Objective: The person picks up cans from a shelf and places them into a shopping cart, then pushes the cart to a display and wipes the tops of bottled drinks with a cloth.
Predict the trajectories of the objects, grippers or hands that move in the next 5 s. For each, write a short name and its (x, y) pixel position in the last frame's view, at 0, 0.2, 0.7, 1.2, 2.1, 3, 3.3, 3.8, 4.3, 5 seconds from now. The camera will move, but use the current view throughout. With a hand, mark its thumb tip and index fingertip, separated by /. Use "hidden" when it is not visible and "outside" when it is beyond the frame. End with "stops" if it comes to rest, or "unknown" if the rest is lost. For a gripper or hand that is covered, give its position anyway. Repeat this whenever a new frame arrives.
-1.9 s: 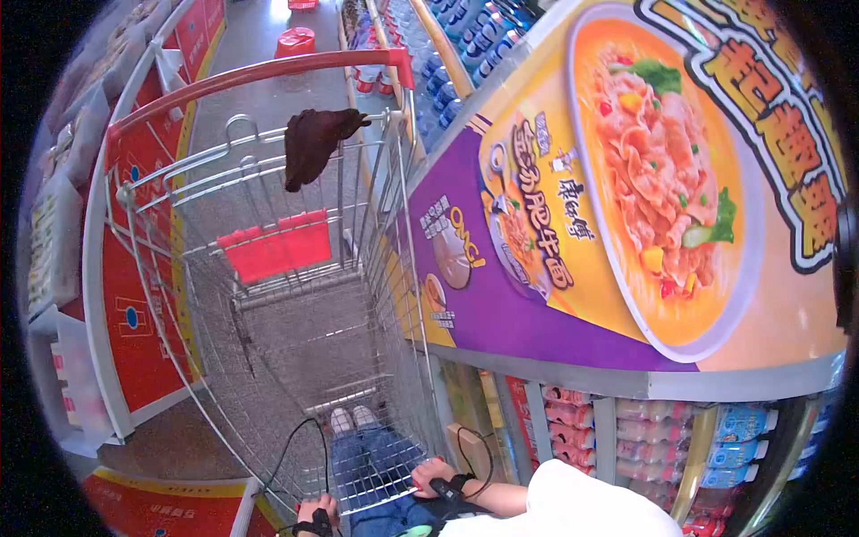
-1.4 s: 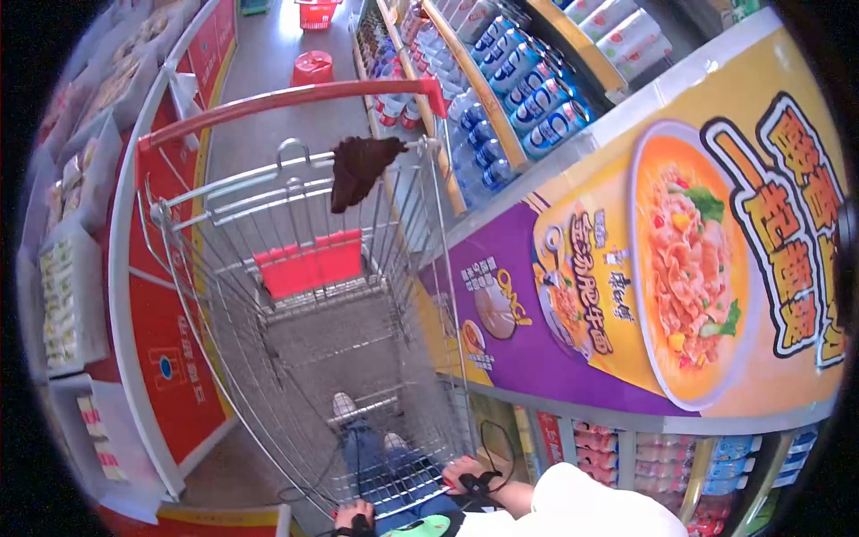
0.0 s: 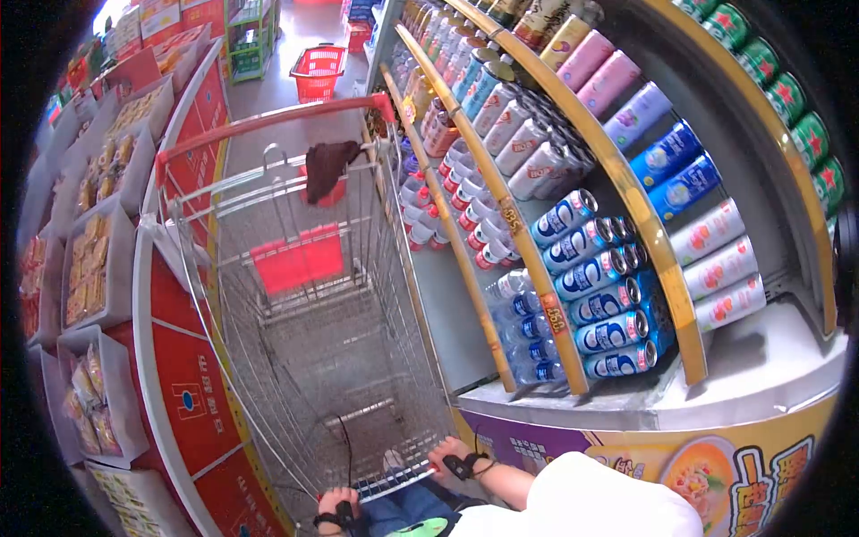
metal shopping cart with red handle: (311, 311) (308, 284) (293, 229) (279, 197) (275, 172) (290, 141) (294, 127) (301, 117) (307, 94) (306, 38)
dark brown cloth: (327, 166) (327, 166) (327, 166) (327, 166) (327, 166) (327, 166) (327, 166) (327, 166) outside (325, 12)
left hand: (355, 503)/(350, 499) (323, 465)/(321, 462) (270, 382)/(266, 380) (241, 309)/(239, 306) (222, 240)/(221, 239) (246, 181)/(245, 180) (261, 158)/(261, 157) (280, 126)/(278, 127) (278, 49)/(280, 53) outside
right hand: (434, 474)/(437, 462) (408, 441)/(413, 427) (354, 362)/(361, 350) (317, 286)/(328, 278) (292, 220)/(302, 212) (310, 162)/(319, 158) (322, 139)/(329, 136) (327, 100)/(338, 103) (308, 6)/(313, 2) outside

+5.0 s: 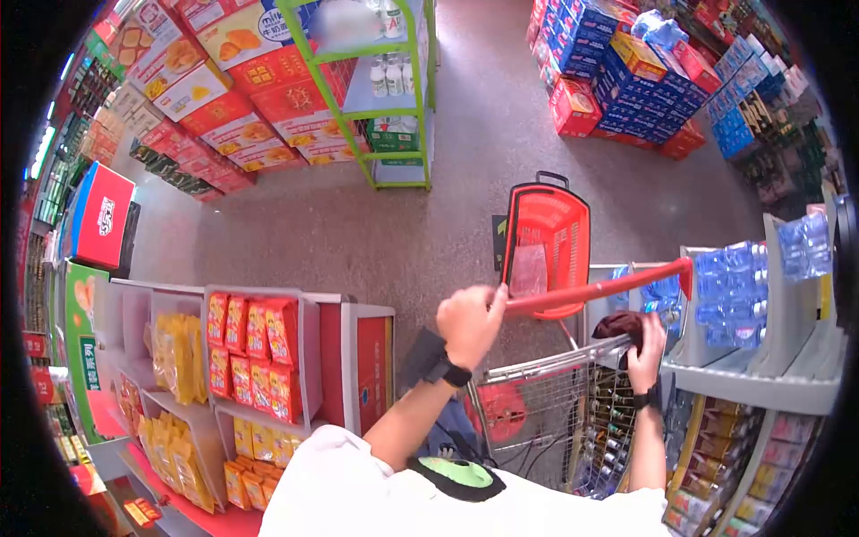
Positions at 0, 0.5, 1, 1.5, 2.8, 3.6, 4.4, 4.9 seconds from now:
metal shopping cart with red handle: (564, 396) (594, 358) stops
dark brown cloth: (619, 330) (671, 343) (551, 223) (536, 158) (521, 205) (461, 70) (430, 2) outside
left hand: (502, 298)/(492, 296) (512, 184)/(517, 192) (488, 86)/(496, 89) (466, 13)/(472, 17) (617, 58)/(612, 60) outside outside outside
right hand: (636, 349)/(645, 318) (700, 253)/(700, 232) (515, 38)/(520, 40) (516, 12)/(515, 15) (583, 42)/(584, 57) outside outside outside

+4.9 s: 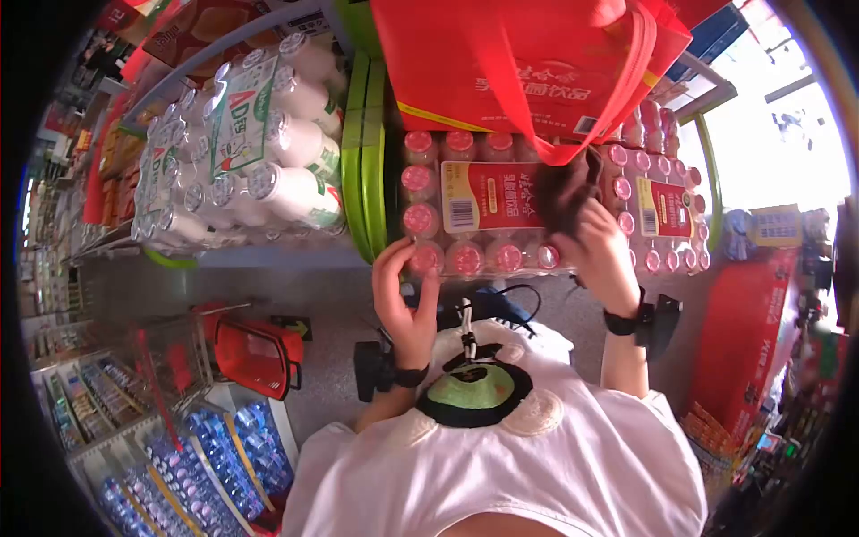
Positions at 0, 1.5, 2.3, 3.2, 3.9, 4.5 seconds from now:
dark brown cloth: (566, 191) (681, 151) (641, 167) (651, 199) (633, 187) (604, 239)
left hand: (422, 269)/(410, 250) (563, 235)/(563, 209) (560, 236)/(564, 208) (563, 242)/(559, 211) (559, 246)/(554, 217) (525, 276)/(528, 259)
right hand: (557, 245)/(576, 244) (682, 179)/(689, 150) (639, 219)/(628, 188) (681, 221)/(675, 196) (660, 213)/(648, 188) (628, 237)/(615, 229)

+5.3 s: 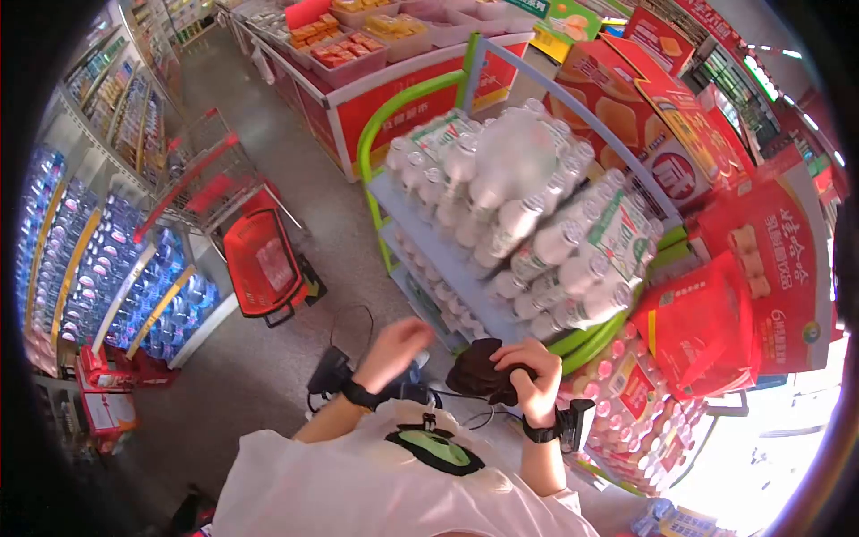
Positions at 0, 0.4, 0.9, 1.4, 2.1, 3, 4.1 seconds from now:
metal shopping cart with red handle: (208, 181) (208, 181) (208, 181) (205, 164) (218, 145) (241, 117) (240, 109)
dark brown cloth: (483, 372) (302, 285) (214, 178) (223, 136) (243, 126) (273, 98) (278, 66)
left hand: (428, 336)/(433, 333) (306, 284)/(314, 279) (177, 175)/(176, 170) (191, 159)/(190, 171) (208, 137)/(207, 148) (234, 103)/(233, 112) (243, 75)/(242, 81)
right hand: (515, 375)/(504, 367) (318, 281)/(310, 276) (215, 166)/(219, 167) (216, 124)/(229, 125) (240, 105)/(252, 113) (267, 78)/(279, 84) (277, 52)/(287, 56)

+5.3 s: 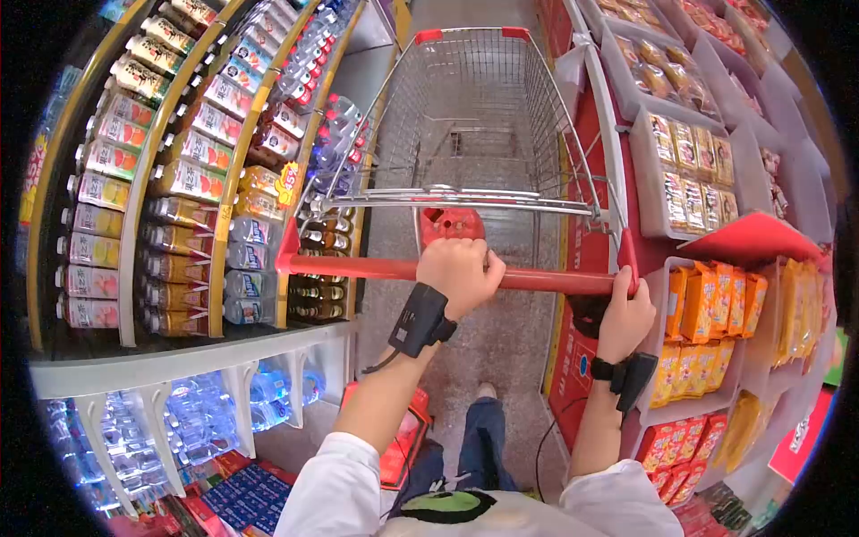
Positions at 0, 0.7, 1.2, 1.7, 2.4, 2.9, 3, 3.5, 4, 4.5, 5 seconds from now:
metal shopping cart with red handle: (467, 154) (465, 166) (450, 205) (405, 265) (392, 220) (418, 181) (421, 175) (434, 178) (429, 184) (396, 320) (429, 473)
dark brown cloth: (588, 313) (582, 333) (563, 384) (520, 444) (591, 329) (543, 238) (540, 238) (548, 247) (564, 279) (554, 442) outside
left hand: (490, 254)/(477, 264) (487, 271)/(472, 278) (468, 326)/(453, 330) (425, 397)/(415, 397) (305, 259)/(293, 248) (326, 214)/(317, 218) (325, 209)/(318, 221) (330, 216)/(325, 236) (312, 239)/(312, 259) (273, 358)/(280, 369) (306, 461)/(309, 467)
right hand: (627, 268)/(626, 287) (623, 283)/(621, 305) (606, 340)/(604, 353) (559, 408)/(558, 418) (587, 275)/(591, 263) (520, 200)/(529, 204) (520, 198)/(526, 208) (536, 201)/(544, 211) (555, 227)/(560, 240) (562, 387)/(564, 395) (549, 514)/(551, 514)

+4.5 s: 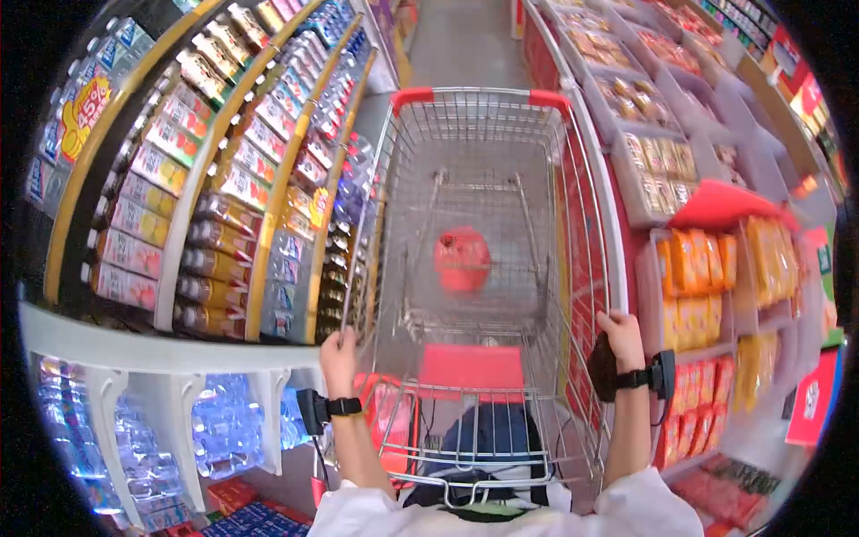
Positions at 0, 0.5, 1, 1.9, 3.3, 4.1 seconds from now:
metal shopping cart with red handle: (472, 275) (502, 422) (511, 485) outside outside outside
dark brown cloth: (603, 367) (599, 491) (574, 536) outside outside outside
left hand: (349, 328)/(350, 343) (370, 442)/(369, 452) (403, 486)/(398, 489) outside outside outside
right hand: (599, 316)/(601, 326) (610, 451)/(609, 456) (584, 512)/(588, 510) outside outside outside

